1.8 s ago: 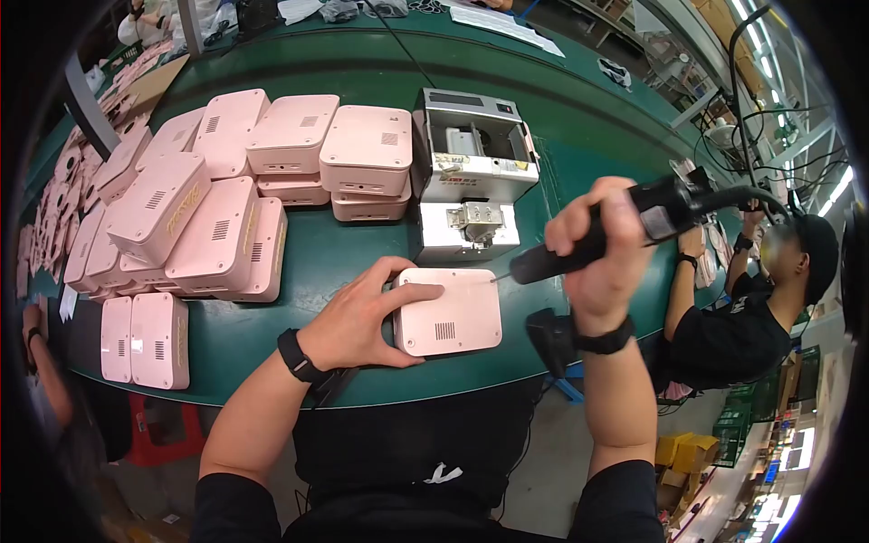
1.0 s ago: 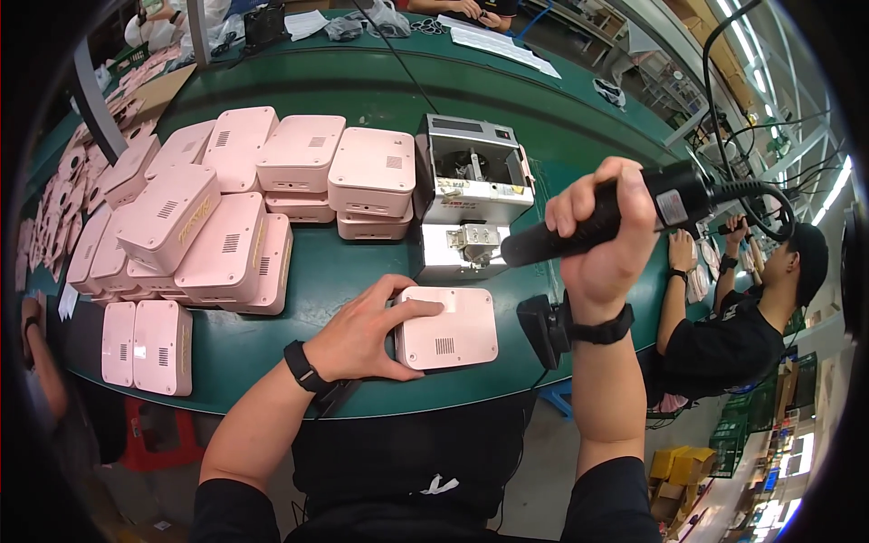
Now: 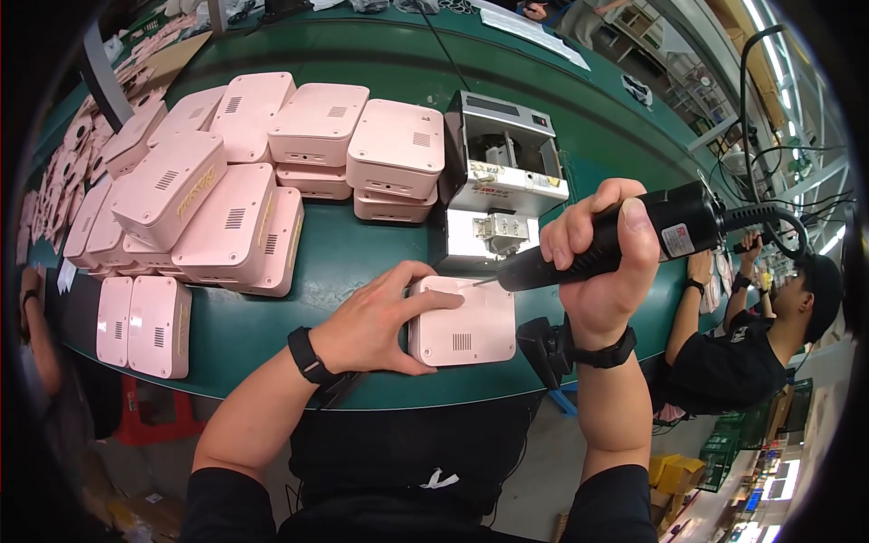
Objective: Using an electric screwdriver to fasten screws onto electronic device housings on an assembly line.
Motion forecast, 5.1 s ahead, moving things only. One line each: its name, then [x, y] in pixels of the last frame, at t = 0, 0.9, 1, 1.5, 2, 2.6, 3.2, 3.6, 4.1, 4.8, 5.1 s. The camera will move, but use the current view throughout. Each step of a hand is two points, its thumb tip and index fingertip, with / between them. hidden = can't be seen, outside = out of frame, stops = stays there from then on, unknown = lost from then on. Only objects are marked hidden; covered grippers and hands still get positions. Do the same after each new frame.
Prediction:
black electric screwdriver: [618, 242] [635, 205] [635, 208] [583, 216] [552, 258] [554, 244] [629, 187] [674, 308] [645, 309] [636, 198] [648, 287]
right hand: [632, 203]/[597, 203] [672, 167]/[634, 162] [661, 159]/[621, 158] [607, 170]/[550, 167] [522, 238]/[514, 216] [522, 221]/[503, 209] [635, 133]/[613, 143] [685, 268]/[660, 260] [635, 281]/[618, 278] [643, 145]/[620, 152] [668, 237]/[629, 234]

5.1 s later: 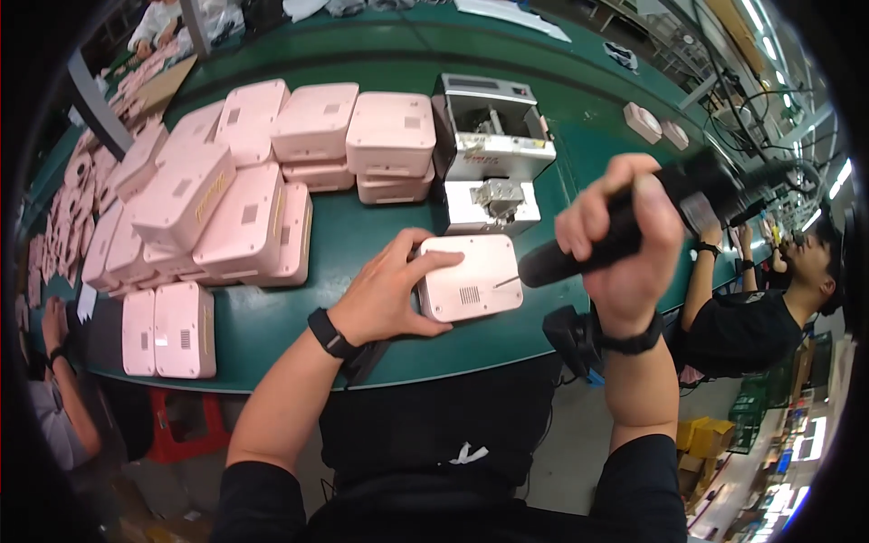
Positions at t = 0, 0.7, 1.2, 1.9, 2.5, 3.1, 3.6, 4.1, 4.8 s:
black electric screwdriver: [631, 221] [626, 275] [618, 275] [646, 315] [649, 308] [639, 322] [624, 290] [603, 282] [631, 164]
left hand: [441, 325]/[457, 259] [438, 327]/[458, 261] [443, 327]/[459, 262] [454, 303]/[454, 288] [453, 299]/[451, 287] [456, 309]/[456, 293] [451, 337]/[460, 253] [446, 325]/[465, 262] [451, 327]/[465, 264]
right hand: [640, 171]/[606, 176] [648, 262]/[605, 243] [663, 269]/[620, 238] [748, 348]/[681, 270] [762, 364]/[678, 265] [737, 350]/[667, 279] [651, 278]/[609, 247] [627, 272]/[597, 245] [668, 122]/[630, 121]

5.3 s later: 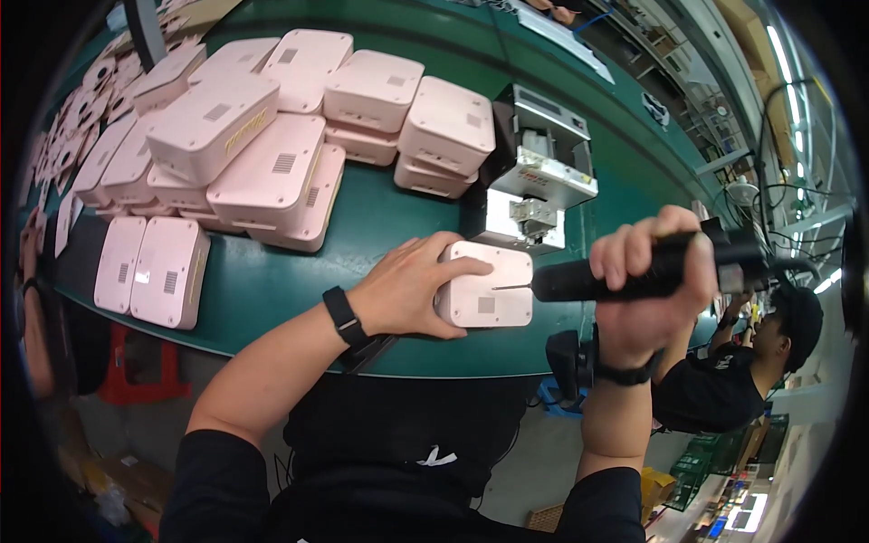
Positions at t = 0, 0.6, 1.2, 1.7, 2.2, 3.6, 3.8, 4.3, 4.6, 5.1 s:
black electric screwdriver: [652, 269] [586, 334] [684, 347] [629, 408] [614, 407] [676, 325] [676, 218] [669, 252] [649, 256] [648, 253]
pink device housing: [486, 285] [486, 284] [496, 289] [599, 327] [703, 298] hidden hidden hidden hidden hidden
pink device housing: [168, 271] [168, 271] [168, 271] [168, 271] [168, 271] [492, 309] [489, 302] stops
left hand: [458, 327]/[485, 269] [465, 327]/[491, 272] [459, 325]/[481, 265] [538, 282]/[521, 289] [577, 294]/[562, 284] [453, 349]/[500, 290] [450, 341]/[490, 281] stops
right hand: [703, 233]/[661, 224] [632, 365]/[594, 292] [751, 354]/[707, 309] [628, 407]/[630, 383] [614, 399]/[617, 384] [690, 308]/[683, 300] [687, 175]/[672, 180] [682, 214]/[664, 216] [656, 224]/[640, 224] [648, 226]/[634, 226]

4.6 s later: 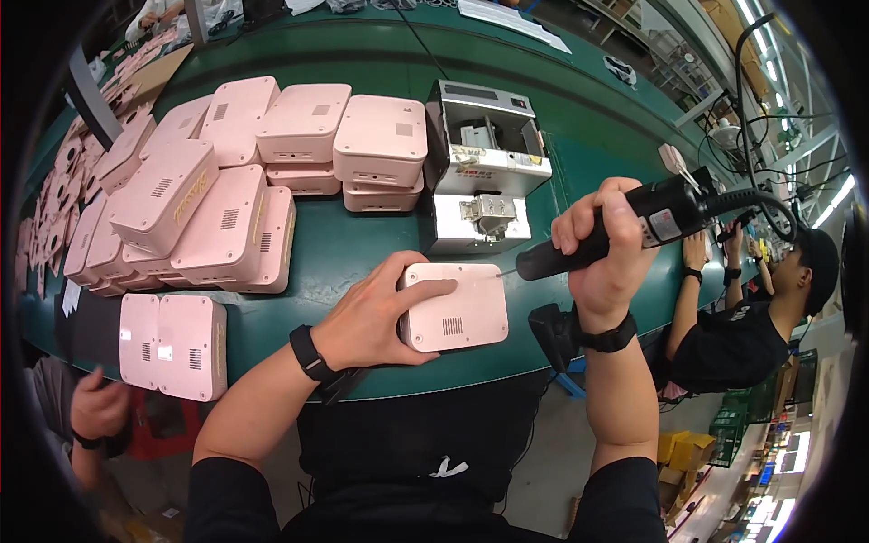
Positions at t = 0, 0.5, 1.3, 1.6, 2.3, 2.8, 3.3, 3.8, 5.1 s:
black electric screwdriver: [615, 231] [613, 227] [611, 189] [586, 198] [582, 222] [620, 167] [561, 199] hidden [603, 159]
pink device housing: [454, 307] [453, 305] [452, 306] [447, 304] [472, 317] [454, 307] [450, 306] [450, 305] [457, 302]
left hand: [429, 350]/[453, 287] [428, 350]/[452, 287] [431, 352]/[454, 288] [427, 351]/[449, 284] [450, 357]/[471, 290] [431, 350]/[454, 288] [434, 352]/[459, 284] stops
right hand: [614, 193]/[599, 197] [607, 198]/[593, 200] [622, 139]/[597, 145] [588, 152]/[567, 154] [574, 171]/[570, 174] [632, 118]/[609, 122] [580, 144]/[535, 141] unknown

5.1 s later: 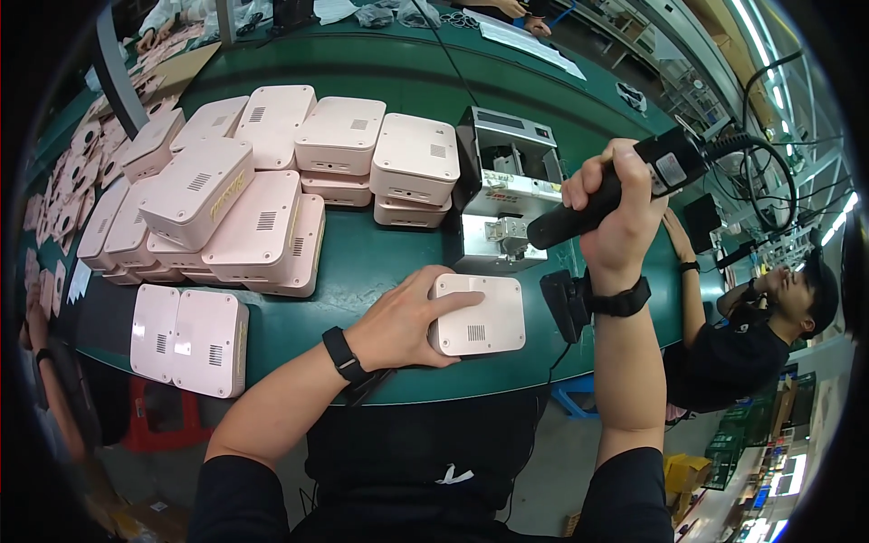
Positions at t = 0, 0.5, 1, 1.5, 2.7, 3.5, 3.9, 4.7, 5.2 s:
black electric screwdriver: [618, 190] [654, 306] [631, 313] [652, 262] [601, 324] [620, 255] [579, 320] [663, 156] [631, 186]
right hand: [631, 147]/[610, 149] [682, 281]/[654, 270] [647, 293]/[624, 282] [677, 230]/[648, 220] [614, 318]/[589, 296] [651, 213]/[617, 210] [599, 316]/[558, 280] [703, 129]/[675, 108] [634, 139]/[618, 145]

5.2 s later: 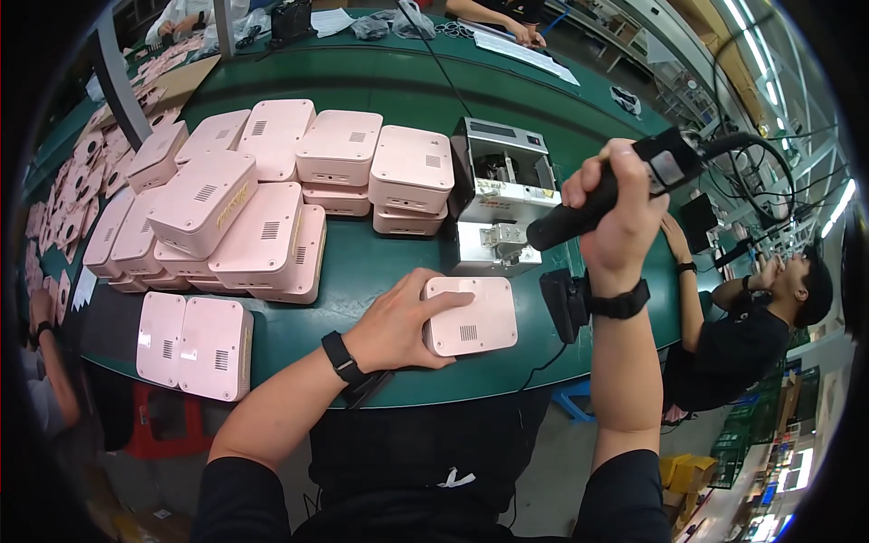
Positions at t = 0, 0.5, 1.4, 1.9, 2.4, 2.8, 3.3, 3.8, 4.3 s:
black electric screwdriver: [616, 190] [621, 210] [600, 244] [523, 335] [512, 342] [500, 346] [648, 394] [609, 402] [636, 376]
pink device housing: [470, 315] [460, 314] [454, 315] [449, 315] [449, 314] [447, 313] [488, 318] [629, 311] [693, 263]
left hand: [446, 356]/[468, 300] [447, 355]/[469, 299] [445, 356]/[468, 299] [449, 354]/[469, 297] [458, 350]/[472, 299] [456, 350]/[470, 297] [457, 347]/[461, 293] [582, 270]/[577, 298] [528, 332]/[510, 298]
right hand: [617, 144]/[603, 150] [633, 167]/[610, 169] [623, 195]/[593, 198] [535, 335]/[527, 279] [565, 348]/[537, 303] [549, 366]/[532, 299] [657, 408]/[652, 363] [585, 389]/[600, 375] [628, 364]/[629, 354]

